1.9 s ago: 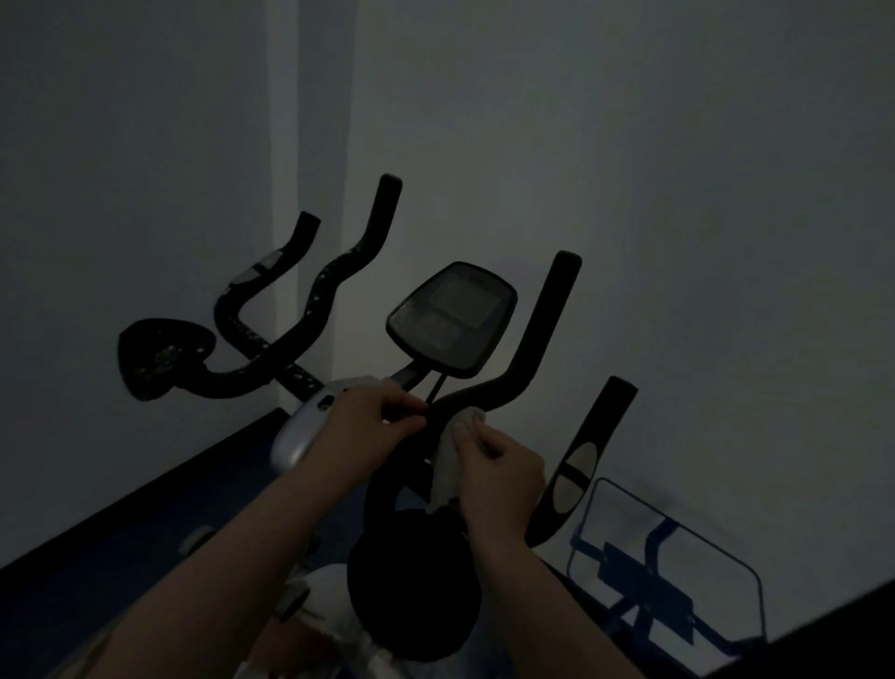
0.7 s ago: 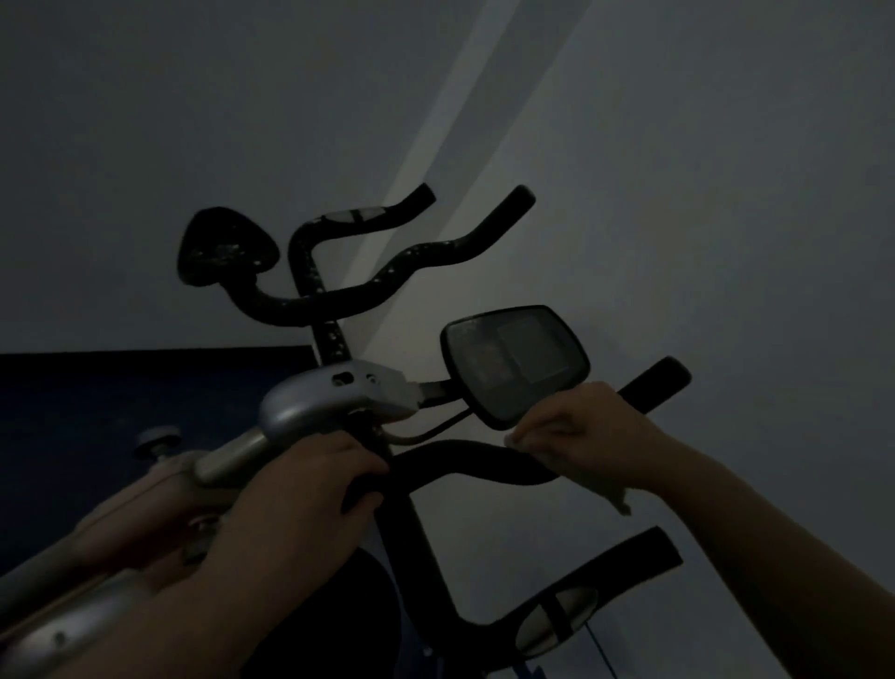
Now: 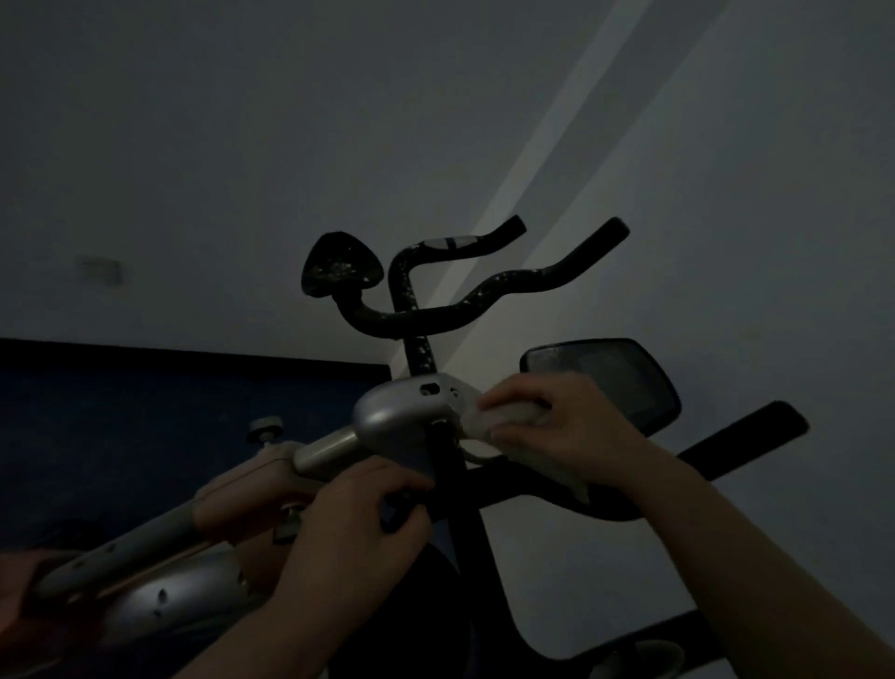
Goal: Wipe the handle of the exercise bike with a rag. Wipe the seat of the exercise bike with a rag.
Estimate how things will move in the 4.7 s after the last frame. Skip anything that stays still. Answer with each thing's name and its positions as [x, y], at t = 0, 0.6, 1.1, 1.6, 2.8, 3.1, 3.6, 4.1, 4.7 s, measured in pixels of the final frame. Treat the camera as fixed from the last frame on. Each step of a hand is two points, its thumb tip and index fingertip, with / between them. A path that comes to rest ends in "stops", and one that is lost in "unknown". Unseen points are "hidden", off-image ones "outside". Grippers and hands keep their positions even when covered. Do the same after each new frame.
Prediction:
light grey rag: [506, 421] [443, 427] [458, 422] [433, 452] hidden hidden hidden outside outside
left hand: [426, 509]/[440, 489] [428, 508]/[447, 490] [425, 507]/[441, 492] [402, 493]/[414, 504] unknown
right hand: [488, 435]/[475, 414] [436, 440]/[431, 421] [454, 423]/[447, 416] [433, 448]/[437, 448] unknown

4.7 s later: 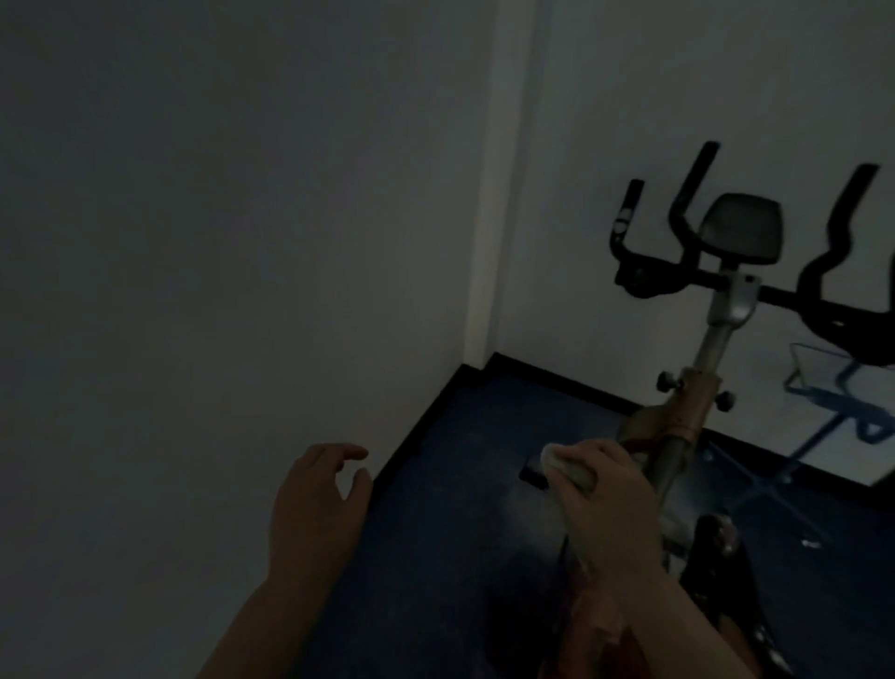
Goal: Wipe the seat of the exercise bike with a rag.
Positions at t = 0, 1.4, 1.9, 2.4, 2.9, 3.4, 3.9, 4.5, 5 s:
light grey rag: [565, 466] [673, 240] [685, 248] [651, 245] [648, 269] [651, 247] [650, 245] [645, 246] [647, 267]
left hand: [362, 471]/[368, 455] [620, 245]/[628, 241] [628, 254]/[636, 250] stops
right hand: [548, 468]/[554, 459] [671, 239]/[673, 242] [680, 243]/[677, 240] [651, 249]/[653, 246] [651, 279]/[650, 274] [649, 246]/[650, 247] [652, 243]/[656, 239] [643, 243]/[646, 246] [643, 285]/[645, 268]

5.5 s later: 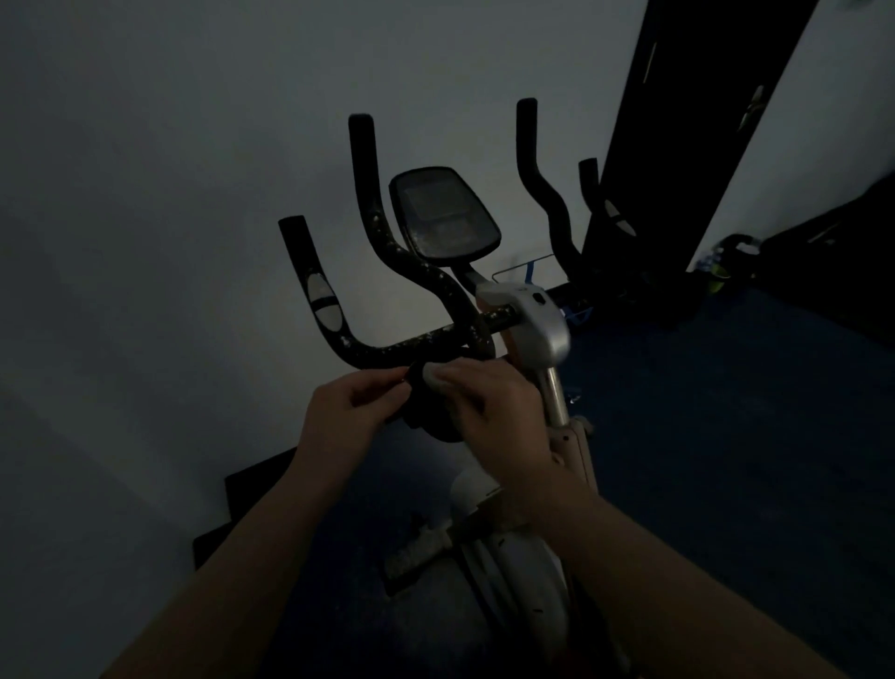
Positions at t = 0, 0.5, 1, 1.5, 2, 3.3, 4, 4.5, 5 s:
light grey rag: [434, 374] [438, 381] [465, 337] [541, 365] [493, 324] [497, 338] [448, 278] [458, 266] [425, 266]
left hand: [405, 386]/[405, 366] [406, 382]/[406, 364] [437, 333]/[441, 335] [432, 329]/[436, 322] [436, 327]/[436, 329] [437, 321]/[432, 335] [414, 278]/[411, 266] [411, 273]/[399, 251] [338, 275]/[293, 250]
right hand: [439, 385]/[431, 375] [443, 390]/[433, 389] [458, 341]/[454, 329] [527, 341]/[522, 331] [483, 318]/[473, 319] [493, 348]/[488, 330] [459, 291]/[446, 287] [451, 266]/[449, 266] [428, 273]/[422, 263]

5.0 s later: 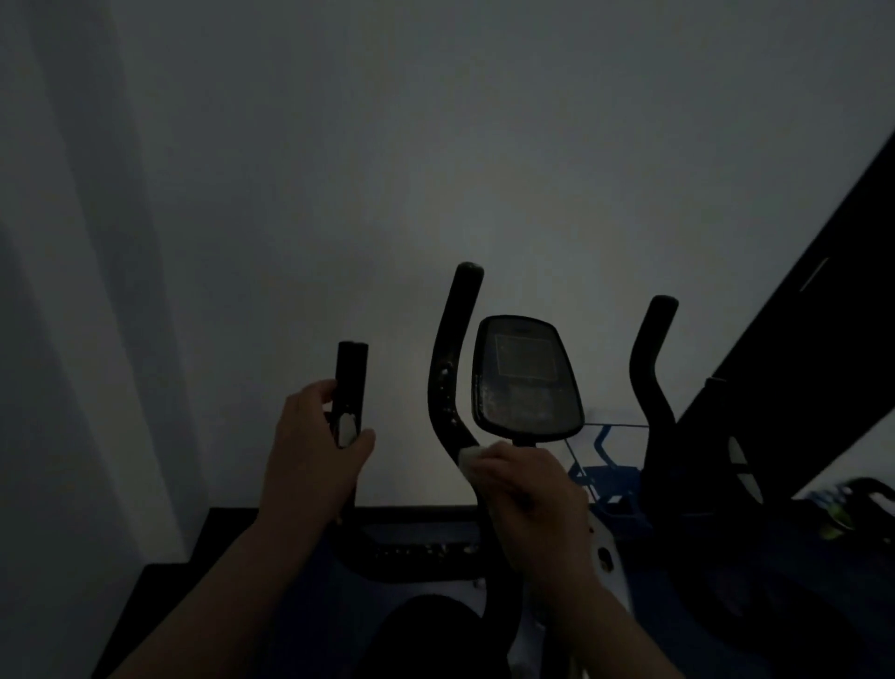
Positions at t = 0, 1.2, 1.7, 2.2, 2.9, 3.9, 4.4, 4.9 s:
light grey rag: [473, 463] [439, 390] [437, 378] [448, 366] [537, 286] [490, 326] [478, 413] [531, 495]
left hand: [372, 426]/[339, 378] [363, 418]/[340, 365] [365, 415]/[342, 366] [364, 417]/[343, 368] [469, 300]/[462, 285] [466, 303]/[459, 288] [452, 346]/[453, 298] [455, 443]/[465, 434]
right hand: [474, 472]/[471, 460] [446, 390]/[437, 389] [443, 377]/[438, 381] [453, 361]/[448, 363] [507, 257]/[504, 252] [495, 279]/[487, 267] [464, 374]/[471, 363] [488, 447]/[491, 433]

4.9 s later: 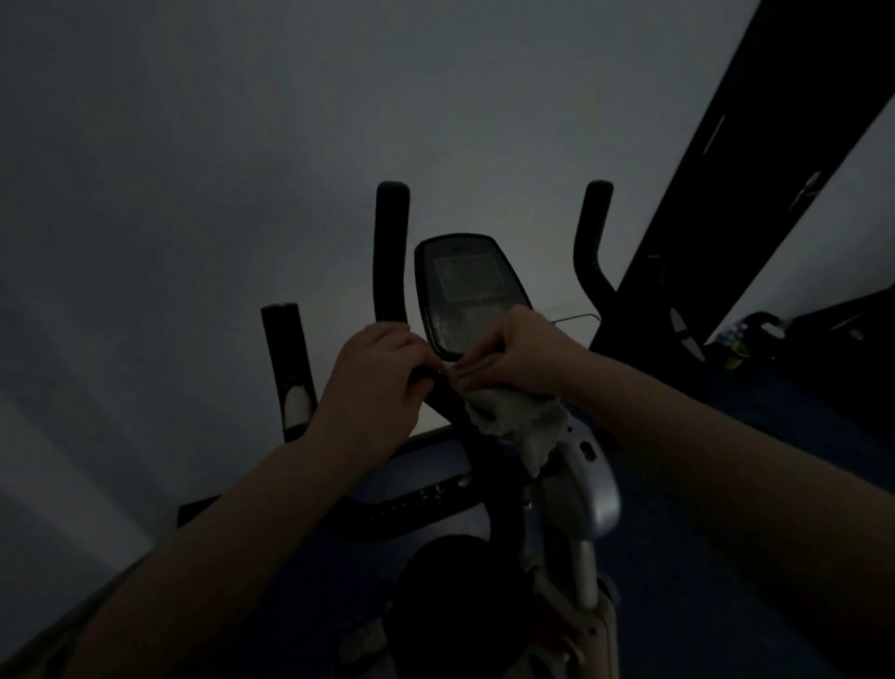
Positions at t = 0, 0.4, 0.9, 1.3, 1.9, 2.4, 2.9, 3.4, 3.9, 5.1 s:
light grey rag: [509, 413] [533, 511] [565, 462] [570, 527] [546, 435] [552, 414] [383, 234] [391, 300] [381, 367] [493, 466]
left hand: [422, 383]/[430, 372] [470, 422]/[476, 399] [492, 447]/[482, 397] [492, 446]/[486, 390] [494, 446]/[487, 391] [415, 290]/[422, 275] [362, 179]/[385, 180] [357, 199]/[384, 184] [376, 289]/[410, 288] [364, 522]/[255, 432]
right hand: [457, 378]/[456, 362] [515, 471]/[511, 464] [560, 433]/[549, 420] [529, 468]/[521, 463] [562, 450]/[546, 449] [515, 374]/[510, 371] [386, 214]/[373, 192] [379, 249]/[366, 244] [402, 374]/[385, 372] [486, 483]/[483, 453]

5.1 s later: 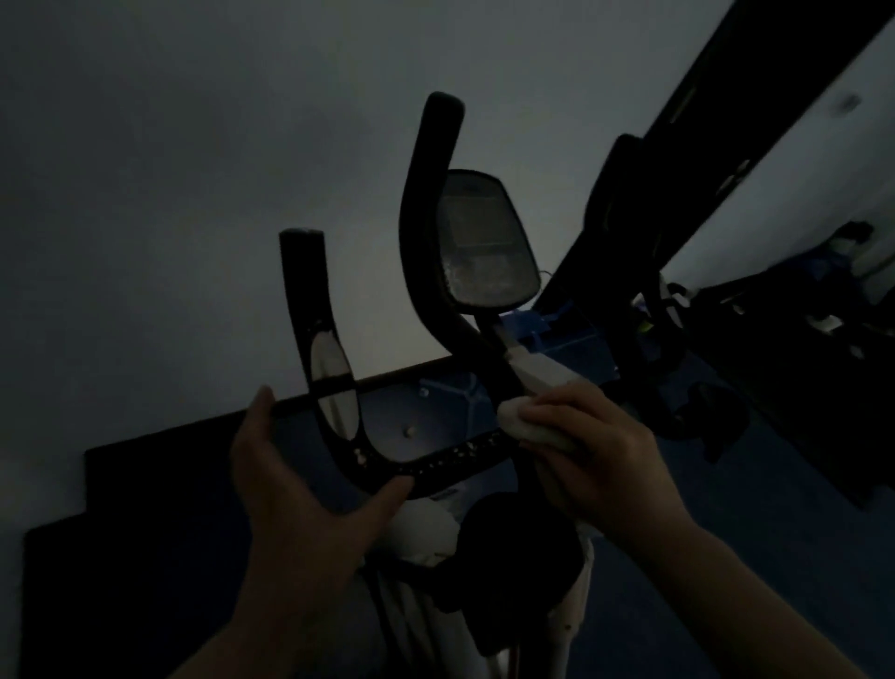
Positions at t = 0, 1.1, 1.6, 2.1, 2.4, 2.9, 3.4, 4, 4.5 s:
light grey rag: [531, 426] [495, 453] [507, 404] [512, 412] [505, 446] [529, 446] [482, 450] [509, 450] [487, 470]
left hand: [415, 484]/[278, 383] [449, 502]/[335, 413] [449, 500]/[328, 412] [436, 491]/[323, 413] [440, 488]/[323, 412] [443, 494]/[328, 413] [433, 502]/[329, 408] [399, 492]/[324, 415] [379, 489]/[321, 410]
right hand: [523, 443]/[522, 413] [522, 454]/[497, 467] [498, 419]/[480, 413] [499, 427]/[489, 420] [492, 454]/[480, 435] [520, 448]/[494, 436] [452, 445]/[436, 441] [468, 436]/[448, 429] [468, 477]/[446, 465]

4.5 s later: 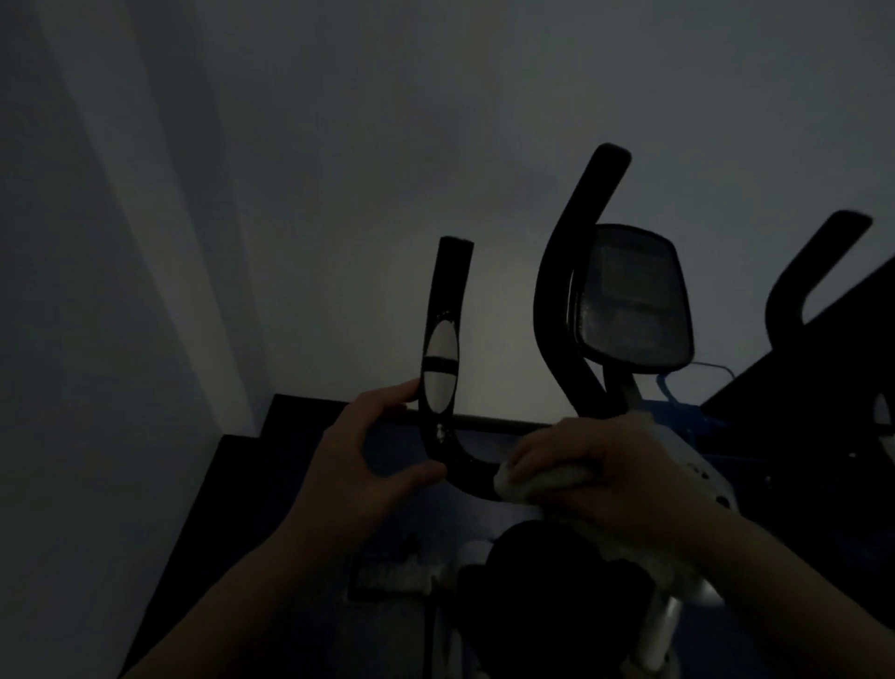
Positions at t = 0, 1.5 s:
light grey rag: [545, 487] [555, 468]
left hand: [445, 468]/[422, 382] [429, 346]/[432, 326]
right hand: [524, 484]/[508, 466] [523, 439]/[501, 429]

